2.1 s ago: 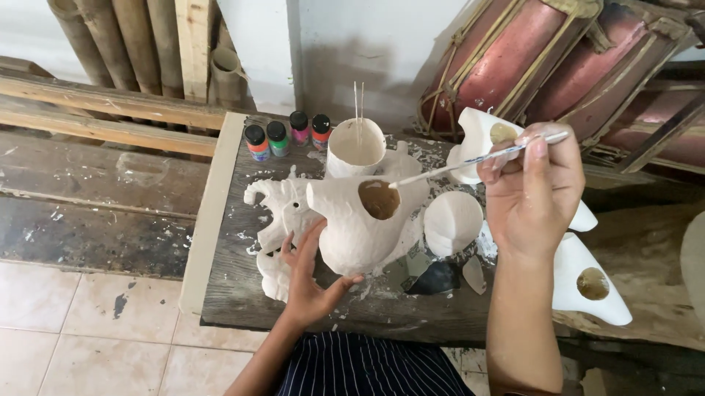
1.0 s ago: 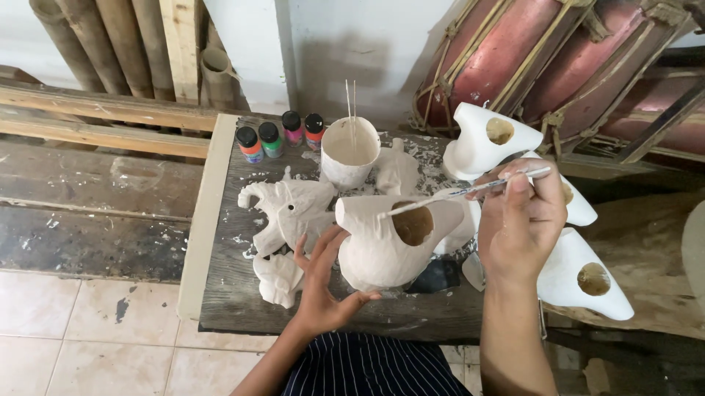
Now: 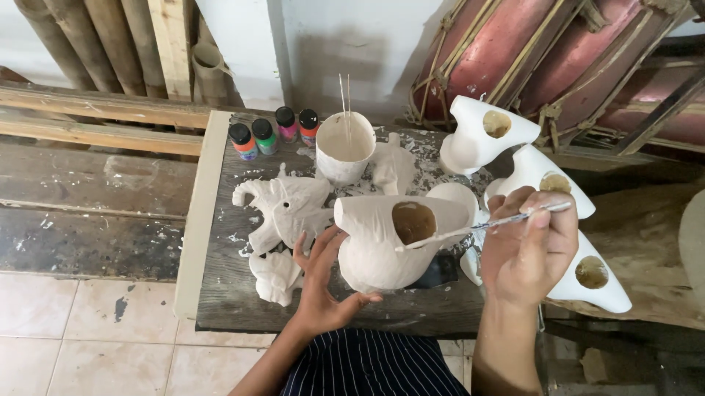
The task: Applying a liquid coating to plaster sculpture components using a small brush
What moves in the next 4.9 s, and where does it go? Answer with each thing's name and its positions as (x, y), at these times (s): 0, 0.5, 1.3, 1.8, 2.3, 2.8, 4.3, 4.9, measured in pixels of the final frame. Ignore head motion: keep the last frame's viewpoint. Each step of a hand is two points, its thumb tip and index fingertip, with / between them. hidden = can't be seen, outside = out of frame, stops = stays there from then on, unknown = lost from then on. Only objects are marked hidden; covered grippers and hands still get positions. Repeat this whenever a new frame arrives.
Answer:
white plaster torso: (388, 241) (396, 245) (395, 243) (393, 243) (394, 245) (399, 246) stops
thin paintbrush: (484, 227) (476, 191) (484, 201) (479, 215) (491, 226) (477, 206) (464, 186) (489, 227)
left hand: (380, 298)/(350, 235) (384, 303)/(355, 239) (383, 305)/(356, 238) (383, 305)/(356, 240) (383, 305)/(358, 240) (385, 308)/(359, 241) (386, 317)/(365, 246) (389, 312)/(364, 249)
right hand: (545, 213)/(534, 212) (536, 183)/(527, 182) (543, 189)/(535, 185) (537, 202)/(526, 204) (548, 216)/(543, 211) (540, 198)/(525, 199) (521, 176)/(511, 174) (540, 220)/(532, 211)

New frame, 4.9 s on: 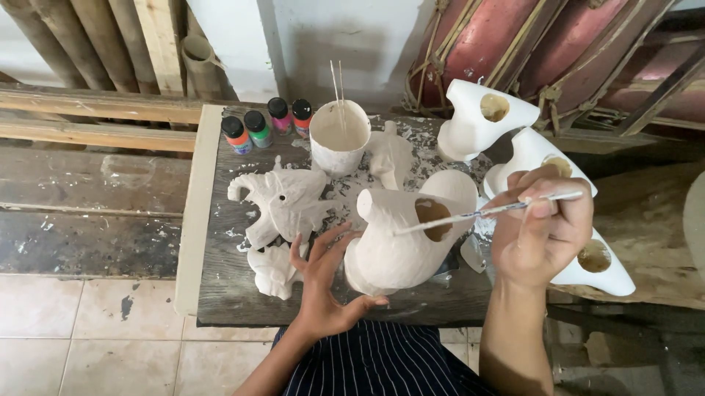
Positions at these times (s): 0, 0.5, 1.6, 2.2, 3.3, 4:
thin paintbrush: (488, 212) (471, 167) (493, 222) (469, 168) (473, 193) (495, 235)
left hand: (389, 302)/(361, 239) (386, 302)/(361, 238) (382, 303)/(357, 236) (381, 313)/(362, 241) (374, 306)/(352, 237) (377, 307)/(352, 238)
right hand: (540, 203)/(532, 195) (531, 157)/(522, 154) (548, 199)/(541, 198) (528, 150)/(516, 153) (528, 178)/(519, 181) (552, 220)/(539, 224)

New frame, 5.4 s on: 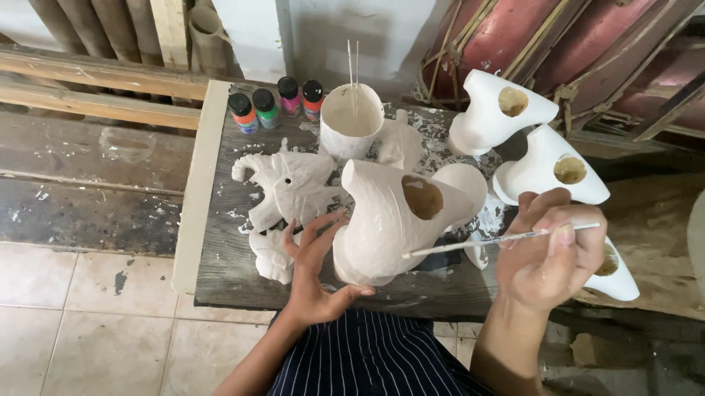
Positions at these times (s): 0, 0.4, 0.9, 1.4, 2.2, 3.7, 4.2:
white plaster torso: (388, 220) (388, 222) (388, 218) (386, 214) (387, 214) (383, 205) (387, 202)
thin paintbrush: (501, 240) (490, 190) (495, 178) (501, 244) (512, 204) (472, 165) (487, 176)
left hand: (374, 293)/(351, 223) (374, 294)/(352, 225) (376, 292)/(350, 226) (373, 287)/(350, 223) (376, 289)/(349, 223) (377, 270)/(345, 217) (380, 269)/(349, 214)
right hand: (561, 228)/(548, 236) (550, 180)/(537, 190) (556, 175)/(546, 176) (564, 236)/(547, 237) (573, 194)/(564, 200) (529, 170)/(512, 167) (543, 176)/(530, 177)

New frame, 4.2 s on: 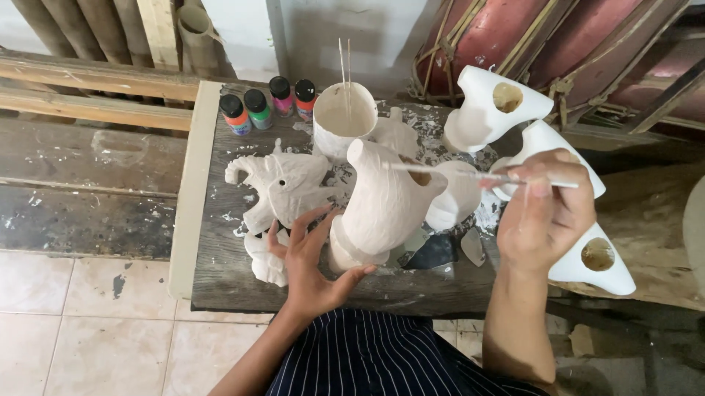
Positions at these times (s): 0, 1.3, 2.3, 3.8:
white plaster torso: (381, 202) (384, 199) (379, 193) (133, 204)
thin paintbrush: (480, 175) (469, 158) (475, 222) (443, 230)
left hand: (375, 270)/(343, 215) (375, 264)/(347, 215) (373, 261)/(344, 211) (209, 225)/(166, 211)
right hand: (537, 174)/(523, 176) (527, 160)/(504, 159) (525, 217)/(504, 218) (476, 217)/(477, 226)

